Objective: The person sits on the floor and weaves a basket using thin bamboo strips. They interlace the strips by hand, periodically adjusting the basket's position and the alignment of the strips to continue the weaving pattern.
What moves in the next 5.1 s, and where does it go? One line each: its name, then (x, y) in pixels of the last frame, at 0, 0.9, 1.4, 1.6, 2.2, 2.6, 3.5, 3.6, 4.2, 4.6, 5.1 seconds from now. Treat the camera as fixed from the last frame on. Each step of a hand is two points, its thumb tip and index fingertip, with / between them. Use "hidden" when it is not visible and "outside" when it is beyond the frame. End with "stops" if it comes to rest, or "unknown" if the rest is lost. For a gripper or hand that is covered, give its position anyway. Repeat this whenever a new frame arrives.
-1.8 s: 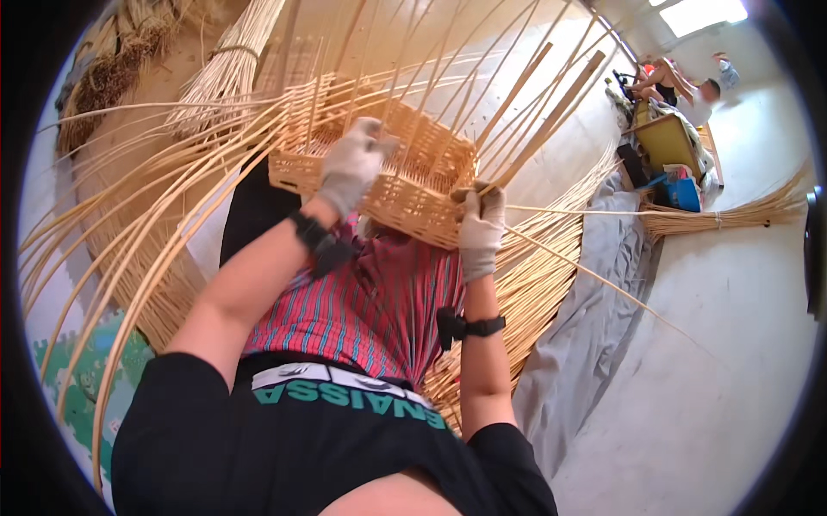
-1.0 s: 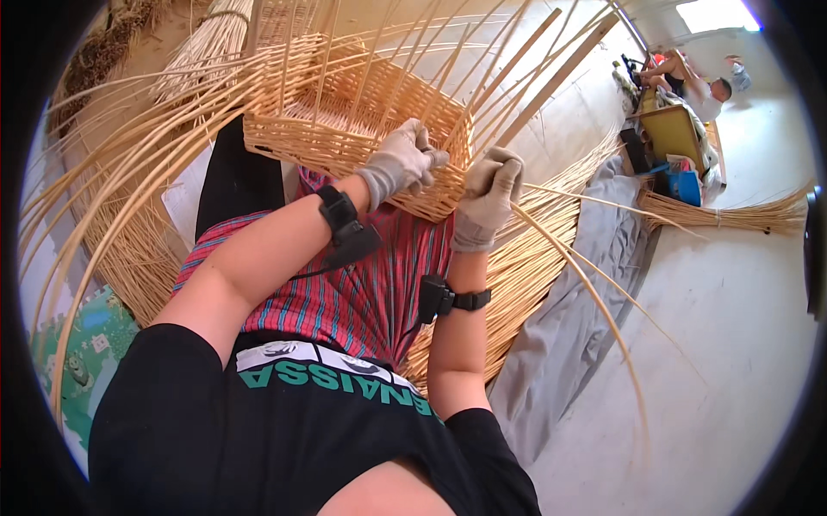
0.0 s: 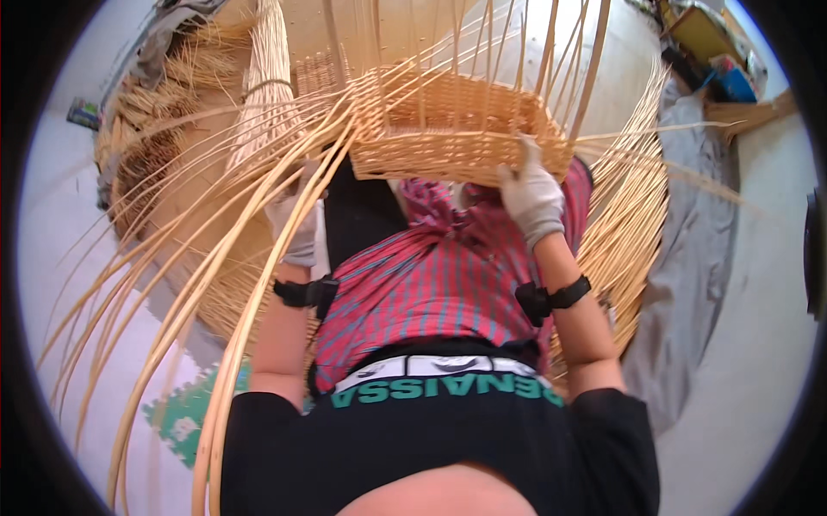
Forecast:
rectangular woven basket: (455, 126) (438, 117) (441, 112) (431, 111) (433, 117) (430, 126) (447, 122) stops
left hand: (310, 175)/(306, 165) (283, 201)/(294, 184) (392, 151)/(374, 133) (393, 149)/(373, 130) (385, 137)/(374, 127) (371, 148)/(362, 137) (439, 133)/(428, 142) (436, 132)/(427, 142) (457, 129)/(438, 132) (452, 129)/(428, 134) (492, 132)/(488, 141)
right hand: (494, 174)/(507, 141) (496, 111)/(477, 113) (494, 138)/(496, 128) (490, 140)/(490, 130) (406, 39)/(418, 2) (438, 200)/(446, 178) (513, 122)/(521, 111) (472, 89)/(478, 74) (508, 112)/(492, 136) (553, 113)/(544, 136) (549, 75)/(555, 57)

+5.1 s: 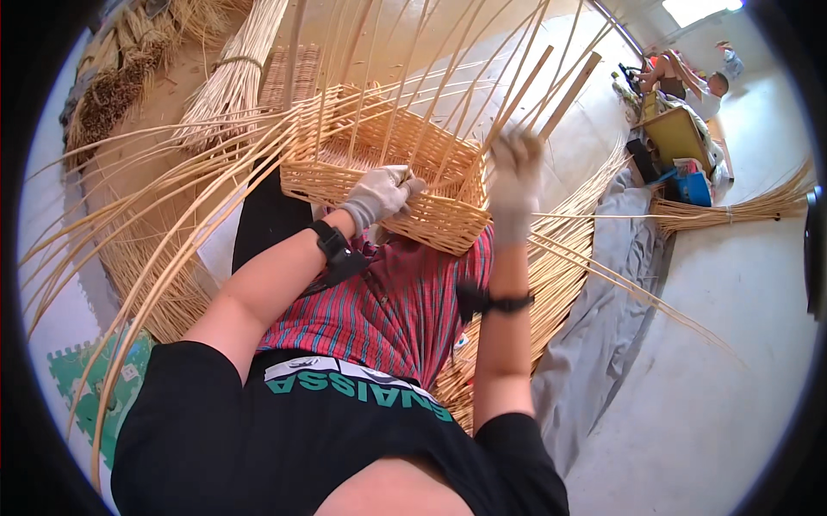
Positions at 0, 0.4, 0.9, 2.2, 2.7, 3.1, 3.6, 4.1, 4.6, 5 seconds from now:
rectangular woven basket: (385, 165) (386, 171) (389, 168) (395, 176) (395, 171) (390, 163) (387, 167) (410, 172) stops
left hand: (422, 182)/(416, 188) (427, 185)/(417, 172) (477, 206)/(470, 199) (482, 226)/(503, 189) (453, 180)/(459, 171) (574, 150)/(550, 123) (279, 184)/(280, 191) (294, 191)/(281, 174) (290, 197)/(288, 170) (295, 192)/(293, 163)
right hand: (496, 145)/(510, 129) (536, 224)/(540, 211) (543, 234)/(556, 233) (594, 230)/(605, 215) (485, 201)/(494, 194) (488, 193)/(499, 198) (491, 199)/(499, 205) (350, 126)/(386, 103) (349, 78)/(359, 78) (353, 38)/(370, 15)

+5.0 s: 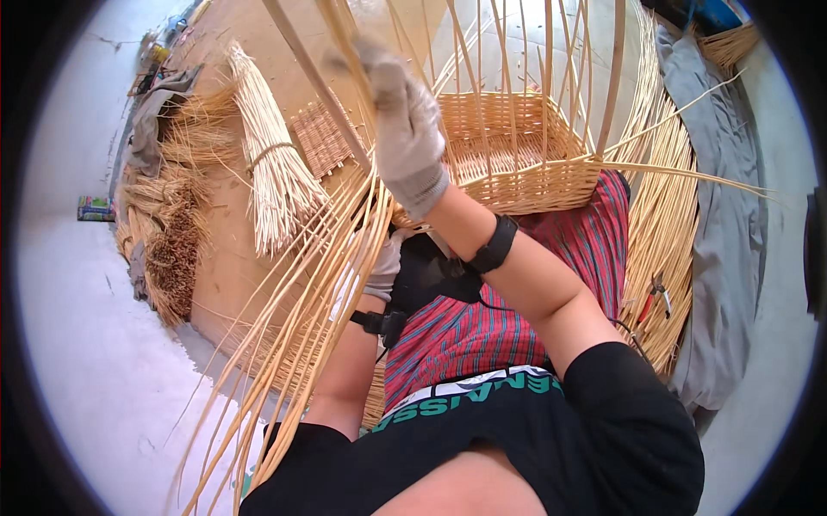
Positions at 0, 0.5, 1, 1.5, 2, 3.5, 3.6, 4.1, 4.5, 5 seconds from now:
rectangular woven basket: (498, 155) (484, 160) (484, 154) (479, 159) (473, 156) (489, 163) (487, 162) (477, 162) stops
left hand: (404, 235)/(384, 212) (428, 218)/(415, 193) (439, 183)/(435, 184) (449, 170)/(432, 182) (500, 171)/(487, 176) (486, 144)/(483, 157) (477, 142)/(476, 151) (536, 155)/(525, 148) (541, 151)/(530, 155) (543, 149)/(536, 150)
right hand: (358, 86)/(353, 51) (526, 175)/(501, 180) (521, 142)/(530, 128) (542, 147)/(539, 142) (562, 157)/(574, 148) (600, 140)/(606, 136) (602, 143)/(608, 139) (588, 137)/(594, 126) (542, 68)/(546, 22) (621, 108)/(630, 86)

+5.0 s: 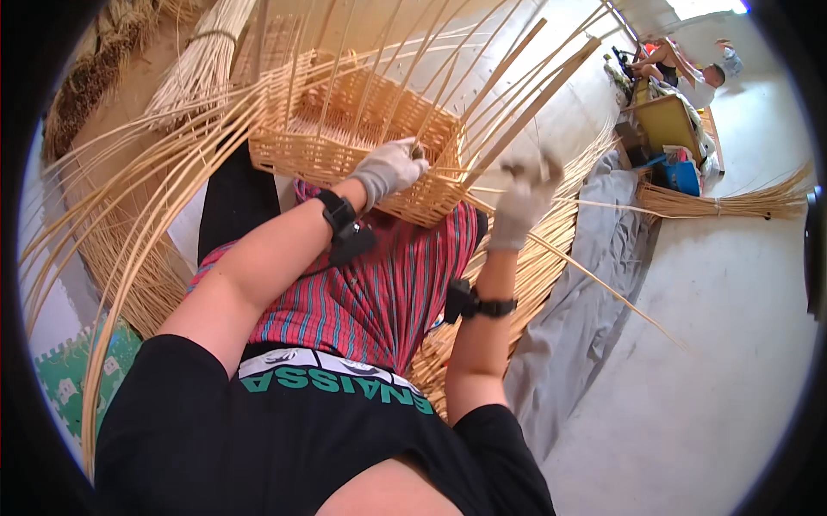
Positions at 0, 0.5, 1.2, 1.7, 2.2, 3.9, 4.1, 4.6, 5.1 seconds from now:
rectangular woven basket: (359, 135) (365, 136) (352, 131) (352, 131) (352, 130) (351, 121) (354, 122) (345, 118) (339, 112)
left hand: (426, 160)/(419, 158) (299, 164)/(306, 150) (214, 175)/(207, 150) (224, 154)/(217, 124) (240, 148)/(234, 112) (293, 137)/(289, 121) (297, 143)/(290, 128) (300, 135)/(292, 127) (294, 120)/(282, 112)
right hand: (519, 165)/(541, 154) (431, 195)/(457, 169) (159, 278)/(125, 231) (138, 212)/(151, 199) (178, 193)/(198, 188) (388, 129)/(392, 129) (387, 131)/(391, 128) (308, 37)/(310, 19) (344, 21)/outside

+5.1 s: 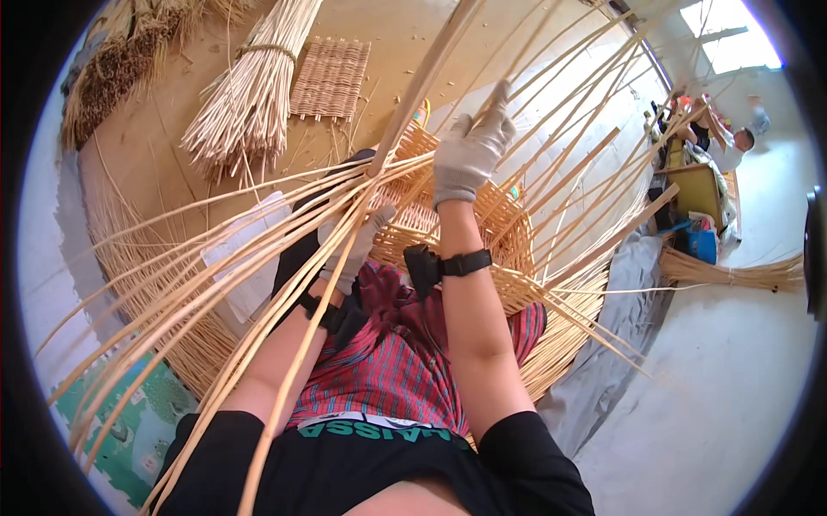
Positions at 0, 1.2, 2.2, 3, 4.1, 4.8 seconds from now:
rectangular woven basket: (446, 219) (447, 220) (450, 222) (441, 218) (457, 225) (477, 258)
left hand: (393, 213)/(373, 194) (445, 225)/(434, 232) (493, 247)/(476, 253) (520, 266)/(515, 258) (361, 216)/(345, 205) (327, 235)/(331, 215)
right hand: (463, 110)/(512, 84) (515, 175)/(541, 147) (554, 188)/(578, 161) (591, 289)/(609, 283) (432, 307)/(430, 292) (305, 329)/(266, 328)

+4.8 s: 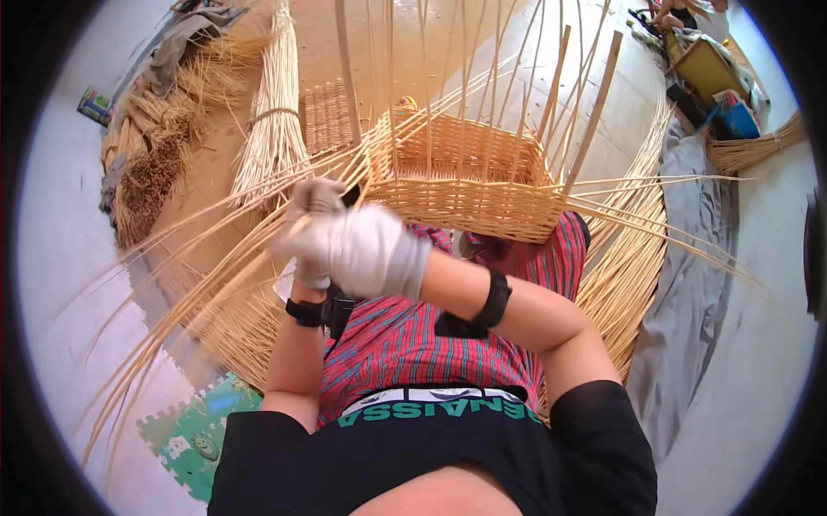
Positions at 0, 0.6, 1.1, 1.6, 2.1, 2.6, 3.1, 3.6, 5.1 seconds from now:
rectangular woven basket: (465, 174) (457, 171) (457, 171) (459, 172) (453, 177) (469, 179) (460, 176) (467, 174) (474, 135)
left hand: (332, 193)/(333, 181) (421, 173)/(414, 162) (422, 169)/(409, 171) (440, 149)/(418, 138) (475, 175)/(462, 192) (466, 140)/(454, 134) (524, 178)/(512, 177) (532, 174)/(520, 178) (383, 115)/(373, 130)
right hand: (319, 254)/(283, 249) (519, 177)/(528, 170) (513, 184)/(513, 174) (540, 189)/(555, 186) (550, 155)/(558, 140) (574, 182)/(586, 176) (555, 113)/(586, 84) (560, 116)/(583, 83) (564, 113)/(573, 118)

